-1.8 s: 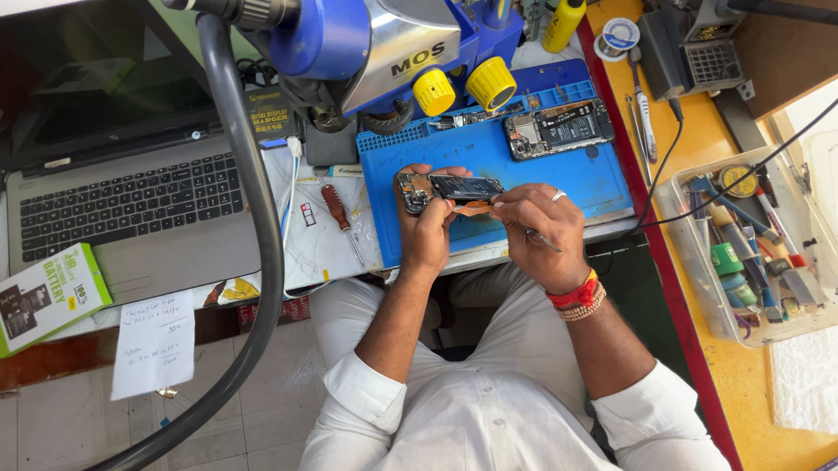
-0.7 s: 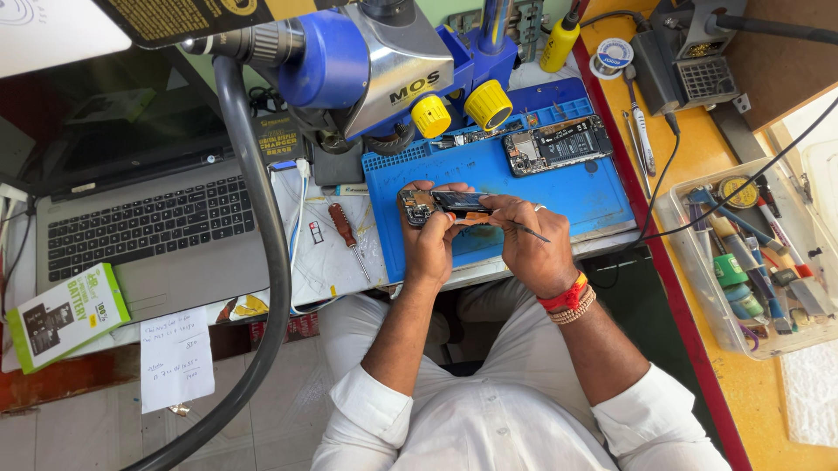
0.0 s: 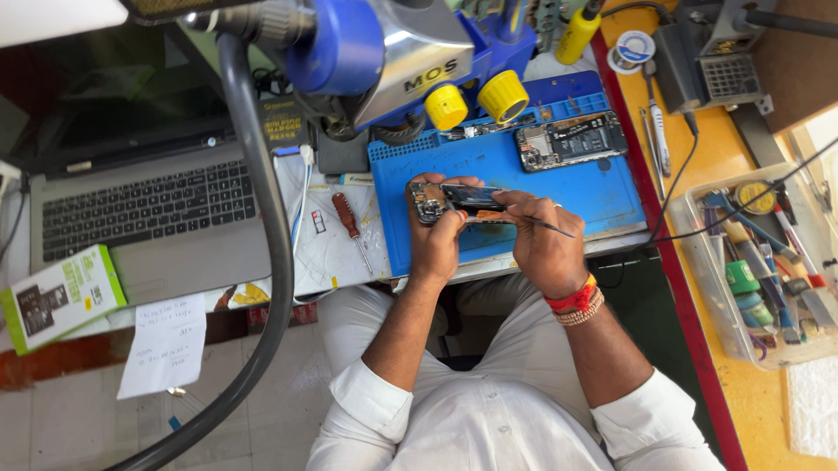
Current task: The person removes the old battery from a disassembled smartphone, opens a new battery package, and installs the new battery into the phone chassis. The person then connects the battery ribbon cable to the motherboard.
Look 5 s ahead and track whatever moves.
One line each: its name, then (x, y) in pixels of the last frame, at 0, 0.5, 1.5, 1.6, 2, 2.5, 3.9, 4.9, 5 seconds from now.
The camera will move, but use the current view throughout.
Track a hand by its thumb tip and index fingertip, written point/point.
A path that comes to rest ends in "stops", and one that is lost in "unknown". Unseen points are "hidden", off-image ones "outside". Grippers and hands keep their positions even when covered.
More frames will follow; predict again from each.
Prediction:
disassembled smartphone chassis: (458, 205) (462, 208) (462, 211) (461, 210) (462, 210) (460, 210) (466, 223) (459, 240) (459, 241)
old black phone battery: (473, 198) (479, 201) (480, 203) (479, 203) (479, 203) (477, 201) (493, 196) (509, 215) (508, 216)
thin metal pry tool: (537, 222) (542, 234) (545, 246) (543, 245) (623, 259) (543, 214) (532, 197) (551, 188) (550, 189)
left hand: (456, 217)/(440, 176) (464, 226)/(447, 180) (476, 225)/(450, 185) (474, 223)/(450, 183) (469, 217)/(443, 181) (464, 213)/(441, 181) (454, 198)/(459, 182) (423, 198)/(465, 192) (422, 199)/(466, 192)
right hand: (505, 206)/(518, 208) (509, 210)/(524, 216) (511, 216)/(522, 223) (509, 216)/(520, 223) (583, 239)/(576, 237) (516, 211)/(509, 197) (507, 200)/(515, 191) (522, 199)/(515, 205) (520, 198)/(516, 209)

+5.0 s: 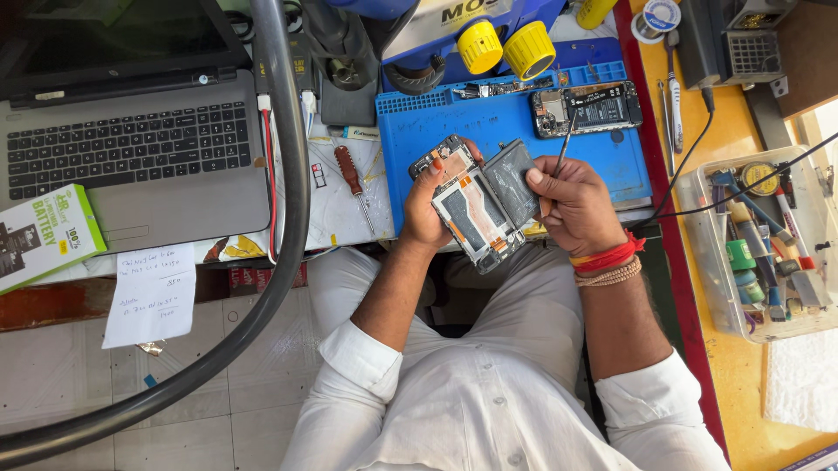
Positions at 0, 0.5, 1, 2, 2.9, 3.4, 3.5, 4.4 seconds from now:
disassembled smartphone chassis: (466, 204) (468, 203) (464, 193) (470, 203) (485, 189) (478, 188) (467, 191) (397, 251)
old black phone battery: (515, 183) (523, 177) (598, 165) (592, 173) stops
thin metal pry tool: (562, 157) (563, 153) (650, 158) hidden (543, 198) (535, 195) (520, 206) (512, 212)
left hand: (432, 157)/(476, 154) (426, 152)/(475, 152) (417, 147)/(465, 146) (428, 152)/(486, 150) (472, 209)/(468, 181) (479, 208)/(460, 182) (480, 211)/(457, 177) (390, 269)/(376, 231)
right hand: (530, 165)/(525, 176) (536, 159)/(531, 174) (615, 164)/(612, 158) (510, 220)/(525, 193) (511, 203)/(505, 194) (514, 203)/(518, 191) (511, 202)/(515, 191) (518, 197)/(517, 175)

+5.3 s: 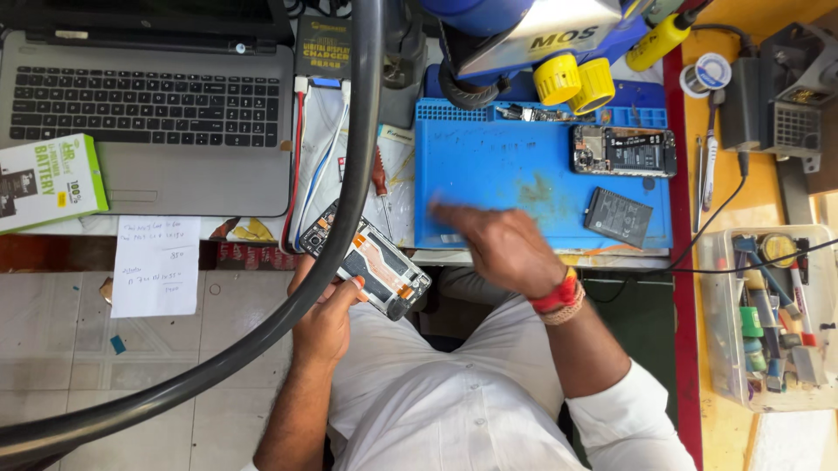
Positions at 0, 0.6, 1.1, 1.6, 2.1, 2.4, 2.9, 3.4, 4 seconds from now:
disassembled smartphone chassis: (368, 260) (482, 193) (482, 188) (491, 186) (495, 183) (498, 185) (491, 186) (478, 179) (476, 174)
thin metal pry tool: (540, 245) (545, 248) (547, 233) (553, 226) (512, 243) (519, 269) (526, 245) (487, 214) (461, 208)
left hand: (356, 282)/(348, 251) (481, 208)/(466, 181) (480, 205)/(472, 190) (462, 228)/(457, 200) (437, 197)/(460, 149) (440, 183)/(465, 134) (441, 195)/(463, 153) (390, 258)/(393, 229) (393, 318)/(394, 302)
right hand: (476, 234)/(441, 210) (499, 262)/(557, 172) (517, 245)/(566, 167) (520, 237)/(553, 176) (490, 232)/(498, 205) (491, 253)/(501, 228) (504, 231)/(518, 201) (472, 209)/(477, 165) (441, 205)/(462, 147)

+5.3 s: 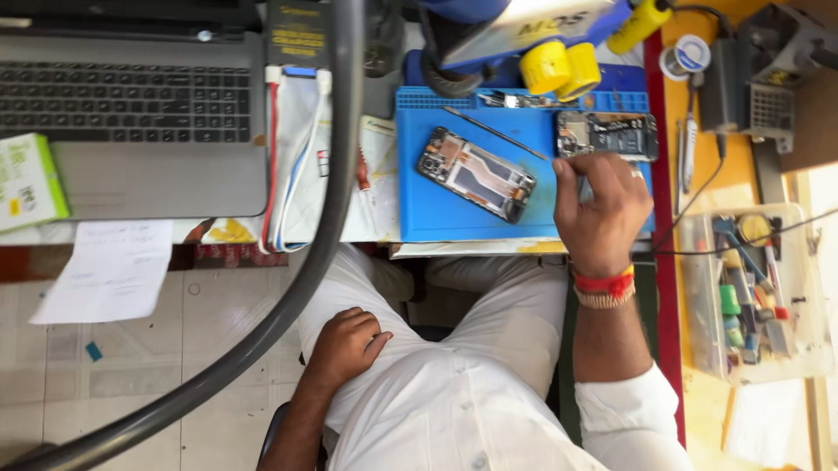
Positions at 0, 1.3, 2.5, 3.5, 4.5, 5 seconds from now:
thin metal pry tool: (498, 135) (513, 148) stops
green and white battery box: (24, 183) outside (318, 312) (427, 303) (423, 306) (427, 313)
left hand: (392, 335)/(379, 334) (30, 249)/outside (338, 353)/(304, 256) (451, 331)/(411, 252) (450, 332)/(413, 255) (460, 329)/(433, 260)
right hand: (560, 163)/(569, 173) (486, 228)/(485, 224) (426, 318)/(430, 295) (447, 310)/(435, 277) (448, 295)/(436, 278) (448, 277)/(441, 269)

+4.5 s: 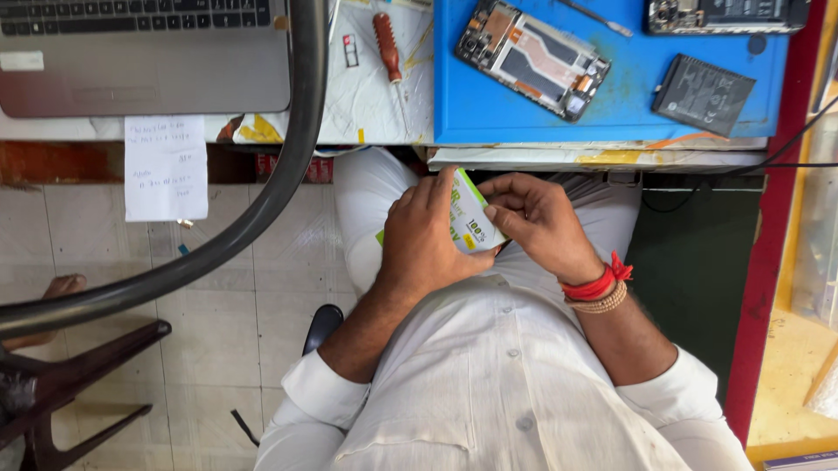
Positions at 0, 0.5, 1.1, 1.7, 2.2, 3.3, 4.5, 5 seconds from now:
green and white battery box: (458, 220) (462, 227) (431, 237) (423, 260) (431, 226) (409, 278) (410, 291) (394, 289)
new battery in white sleeve: hidden hidden (437, 242) (427, 258) hidden hidden hidden hidden
left hand: (489, 250)/(451, 163) (499, 248)/(473, 169) (417, 210)/(403, 171) (402, 245)/(411, 182) (473, 258)/(391, 181) (409, 279)/(457, 239) (409, 309)/(465, 249) (398, 300)/(454, 242)
right hand: (490, 212)/(478, 192) (492, 192)/(484, 182) (464, 207)/(465, 156) (465, 206)/(457, 187) (467, 215)/(463, 200) (457, 235)/(450, 230) (470, 266)/(451, 261) (447, 255)/(449, 249)

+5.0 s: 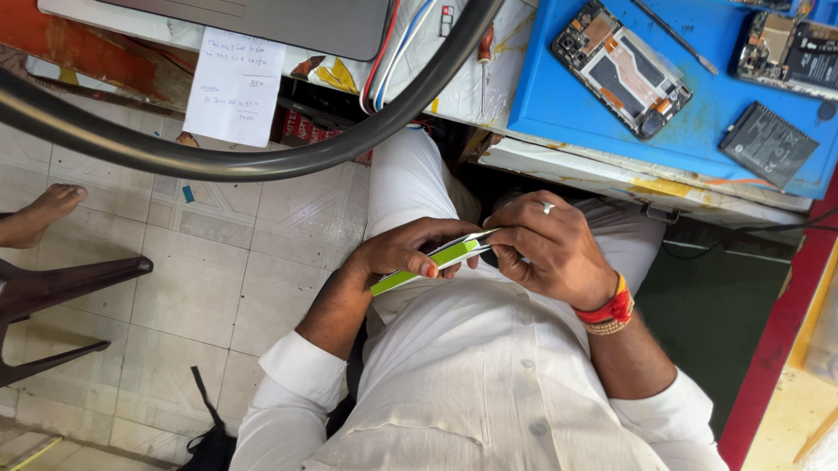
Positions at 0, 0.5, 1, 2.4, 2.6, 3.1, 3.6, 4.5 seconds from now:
green and white battery box: (432, 260) (424, 214) (389, 204) (363, 208) (335, 100) (305, 8) stops
white plastic packaging tray: hidden (508, 197) (493, 162) (391, 87) outside outside stops
new battery in white sleeve: hidden hidden (482, 167) (565, 161) (538, 179) (542, 192) (521, 203) (528, 193)
left hand: (428, 275)/(487, 236) (438, 269)/(422, 166) (415, 247)/(385, 134) (363, 132)/(359, 118) (319, 13)/outside outside (508, 184)/(513, 173) (528, 200)/(539, 171)
right hand: (491, 240)/(496, 234) (545, 194)/(542, 168) (521, 166)/(509, 149) (614, 145)/(621, 147) (580, 163)/(582, 153) (595, 184)/(586, 181) (556, 186)/(562, 175) (541, 188)/(552, 182)

